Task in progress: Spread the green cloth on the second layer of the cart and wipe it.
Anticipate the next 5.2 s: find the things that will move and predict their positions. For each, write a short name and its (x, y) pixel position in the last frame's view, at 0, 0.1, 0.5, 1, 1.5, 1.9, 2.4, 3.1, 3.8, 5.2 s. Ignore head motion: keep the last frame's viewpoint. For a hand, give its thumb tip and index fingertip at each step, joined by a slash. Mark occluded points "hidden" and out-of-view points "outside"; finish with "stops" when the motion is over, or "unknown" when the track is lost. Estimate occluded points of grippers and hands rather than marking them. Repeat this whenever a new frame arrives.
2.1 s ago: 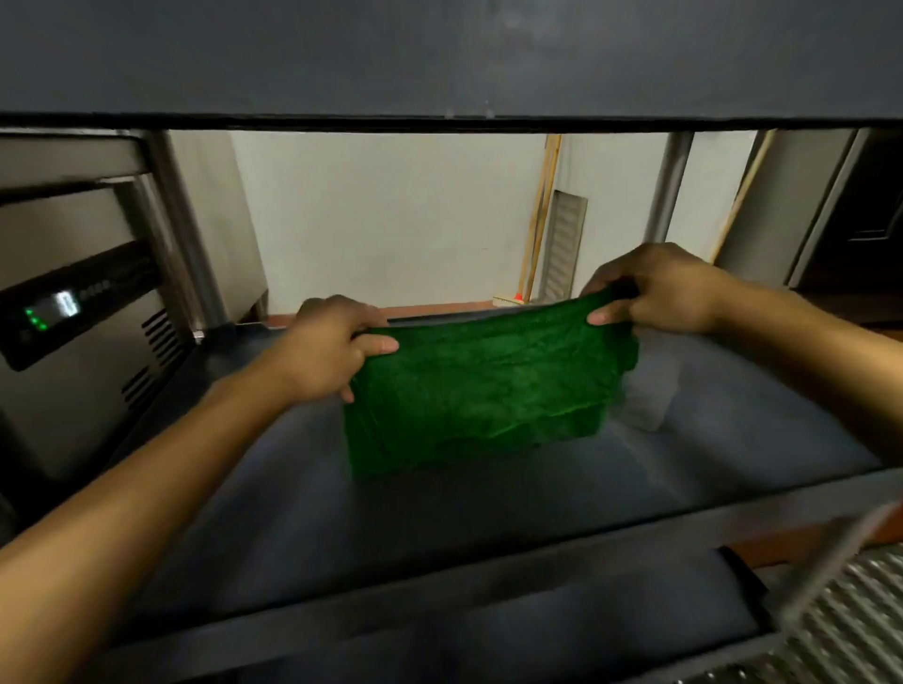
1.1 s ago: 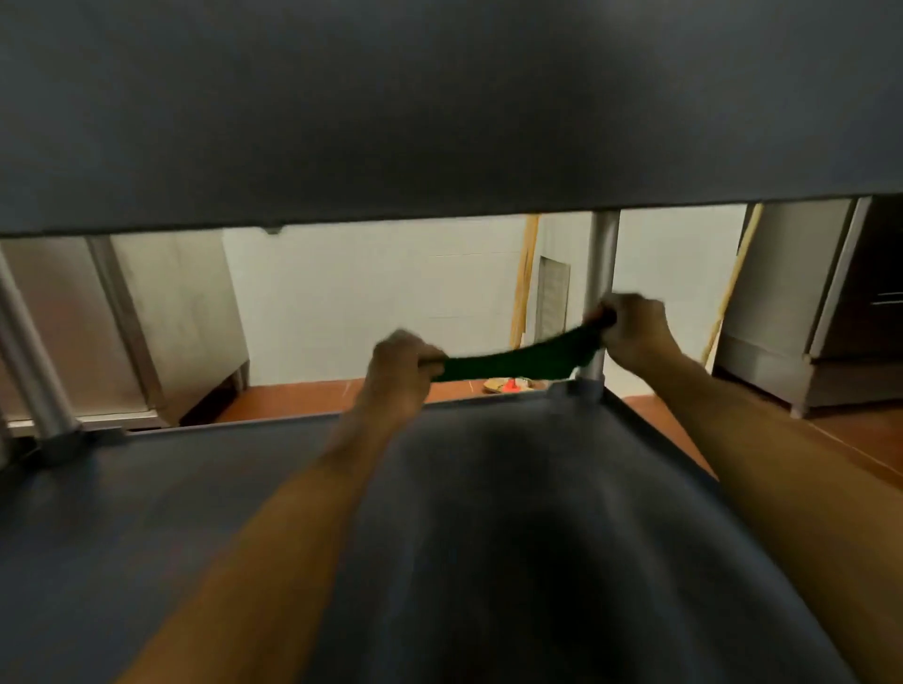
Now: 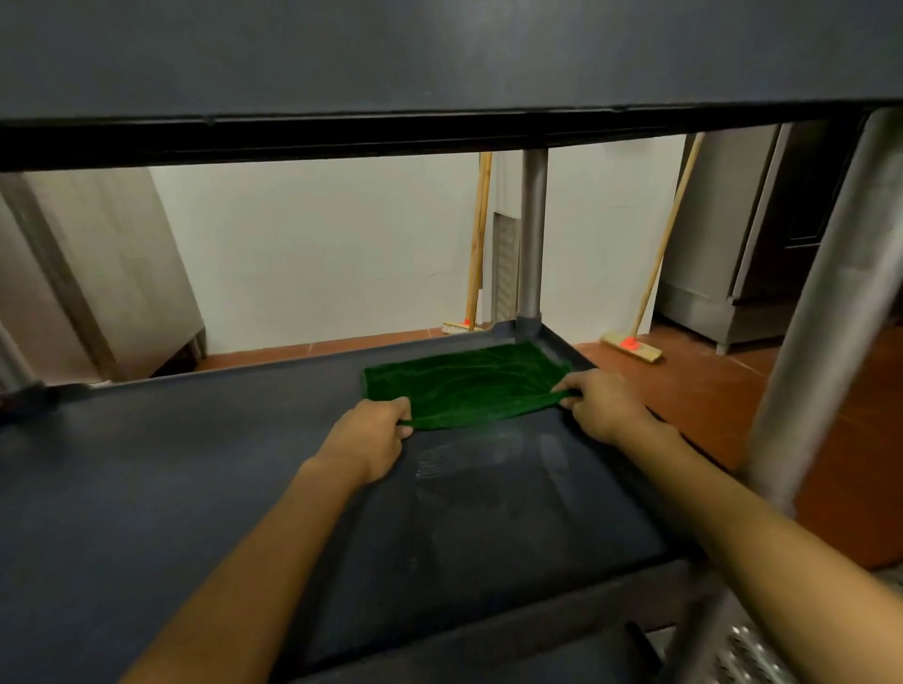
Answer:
green cloth: (468, 385) (467, 391) (469, 415) (472, 451) (473, 498) (470, 531) (476, 559) (449, 431) (491, 349) (497, 402)
left hand: (399, 426)/(399, 423) (395, 433)/(397, 430) (389, 461)/(390, 458) (383, 505)/(387, 493) (368, 573)/(368, 563) (354, 614)/(326, 645) (347, 628)/(312, 662) (350, 362)/(344, 384) (426, 337)/(427, 350) (450, 427)/(443, 411)
right hand: (565, 399)/(553, 394) (570, 409)/(556, 401) (587, 436)/(565, 420) (614, 476)/(583, 458) (644, 535)/(607, 513) (660, 564)/(620, 544) (658, 568)/(625, 568) (572, 350)/(562, 351) (562, 337)/(545, 332) (598, 425)/(578, 410)

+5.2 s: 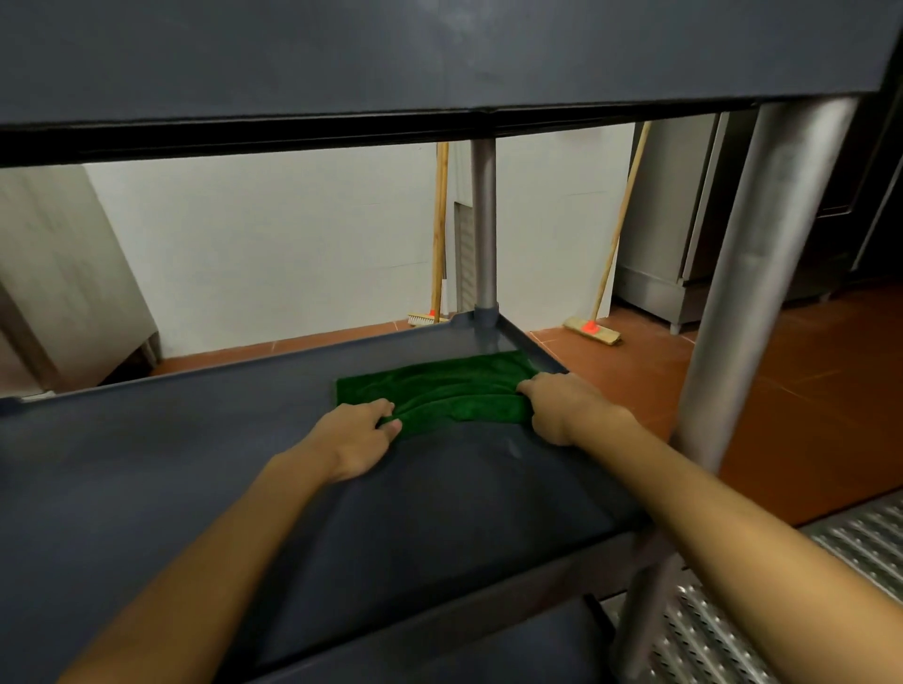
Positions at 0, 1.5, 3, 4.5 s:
green cloth: (444, 392) (439, 531) (164, 658) outside
left hand: (398, 418)/(393, 403) (337, 556)/(303, 594) outside outside
right hand: (540, 408)/(524, 395) (586, 497)/(546, 484) (363, 564)/(330, 558) outside

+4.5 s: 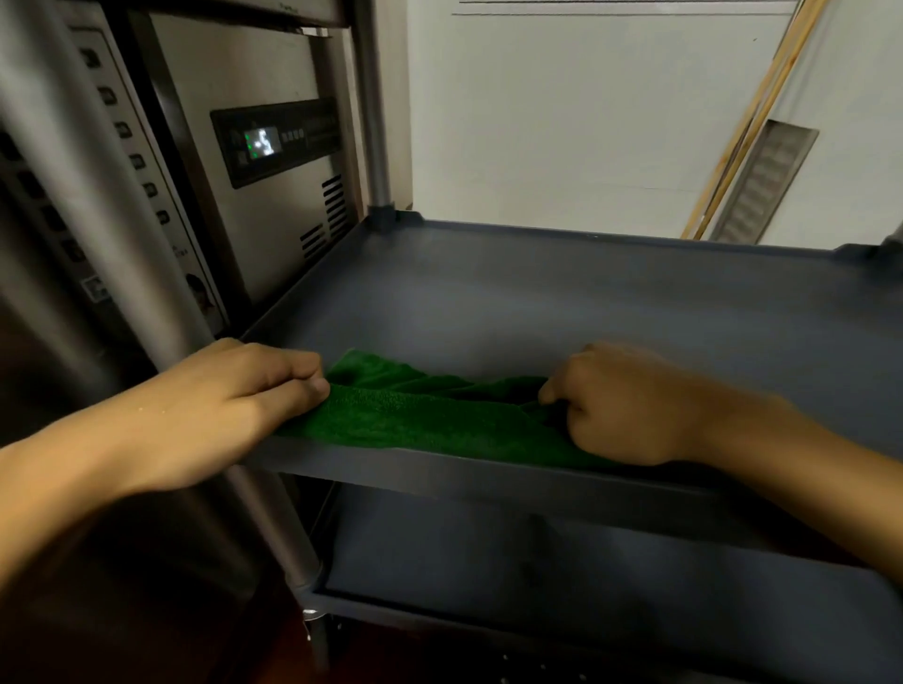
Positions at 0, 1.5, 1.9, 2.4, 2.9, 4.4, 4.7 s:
green cloth: (437, 415) (481, 306) (575, 390) (763, 414) outside outside hidden
left hand: (334, 380)/(297, 404) (396, 246)/(389, 250) (507, 371)/(477, 379) (703, 394)/(670, 400) outside outside unknown
right hand: (569, 406)/(530, 409) (626, 248)/(581, 259) (688, 376)/(625, 367) (888, 411)/(808, 396) outside outside unknown

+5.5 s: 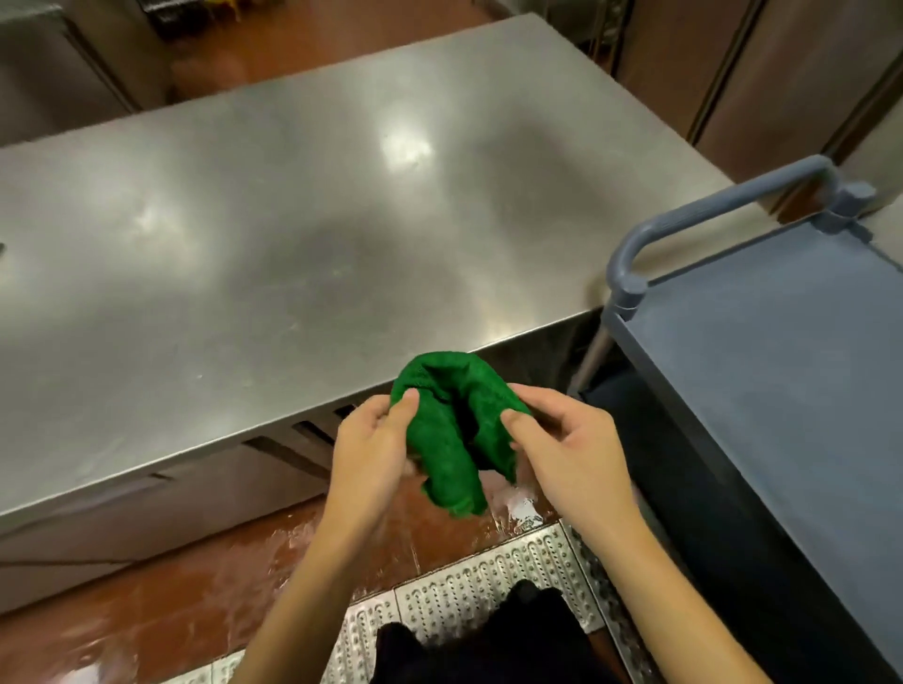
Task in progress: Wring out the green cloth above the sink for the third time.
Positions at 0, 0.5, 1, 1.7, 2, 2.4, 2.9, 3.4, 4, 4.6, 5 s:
green cloth: (451, 416) (100, 564) outside outside outside outside outside outside outside outside outside
left hand: (411, 392)/(425, 409) (68, 553)/(99, 542) outside outside outside outside outside outside outside outside outside
right hand: (509, 414)/(493, 385) (130, 526)/(90, 505) outside outside outside outside outside outside outside outside outside

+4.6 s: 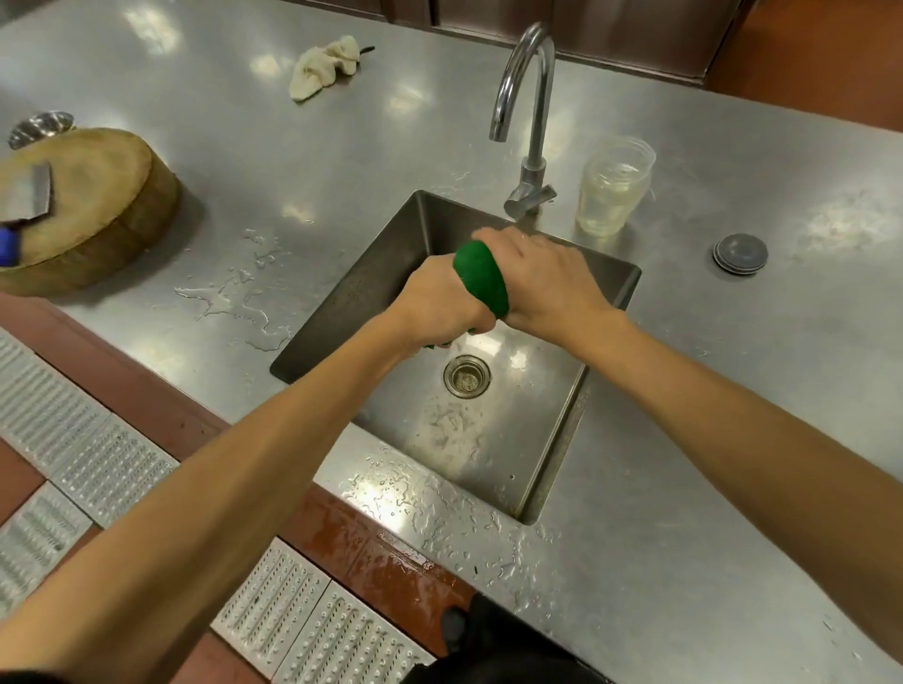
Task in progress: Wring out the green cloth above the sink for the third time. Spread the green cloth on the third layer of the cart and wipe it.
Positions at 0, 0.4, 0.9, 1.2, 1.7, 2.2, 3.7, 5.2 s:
green cloth: (481, 278) (478, 294) (453, 299) (447, 287) (484, 273) (489, 248) (506, 317) hidden
left hand: (479, 326)/(478, 304) (476, 324)/(469, 304) (455, 254)/(463, 276) (445, 250)/(460, 263) (478, 248)/(475, 253) (496, 231)/(495, 222) (518, 284)/(499, 274) unknown
right hand: (494, 305)/(481, 235) (479, 343)/(490, 315) (480, 316)/(490, 284) (505, 349)/(460, 259) (501, 300)/(511, 216) (460, 320)/(474, 304) (511, 297)/(500, 319) unknown

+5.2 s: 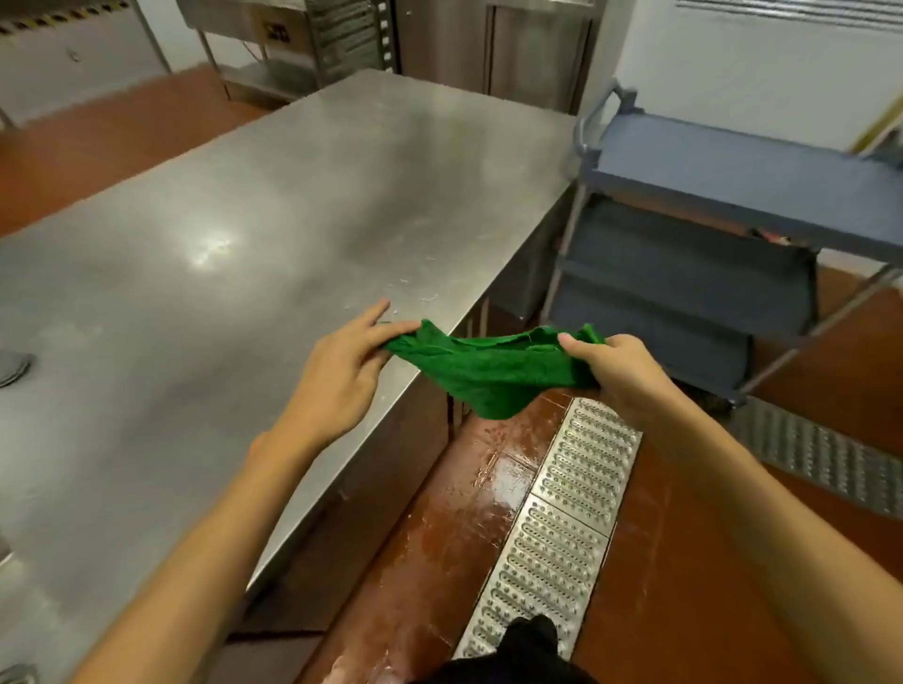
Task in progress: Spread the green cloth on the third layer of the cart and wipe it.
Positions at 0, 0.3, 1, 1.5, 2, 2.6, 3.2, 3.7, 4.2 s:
green cloth: (494, 369) (617, 360) (748, 307) (724, 233) (732, 210) (702, 217) (659, 243) (641, 259) (648, 196)
left hand: (386, 346)/(416, 322) (565, 307)/(577, 307) (684, 252)/(702, 252) (685, 190)/(690, 194) (701, 190)/(691, 184) (665, 201)/(662, 204) (639, 211)/(639, 213) (624, 205)/(621, 208) (626, 178)/(612, 178)
right hand: (556, 340)/(564, 362) (716, 331)/(709, 330) (829, 326)/(815, 321) (802, 234)/(820, 246) (787, 211)/(784, 215) (746, 209)/(736, 226) (705, 226)/(704, 224) (677, 213)/(679, 219) (675, 191)/(678, 201)

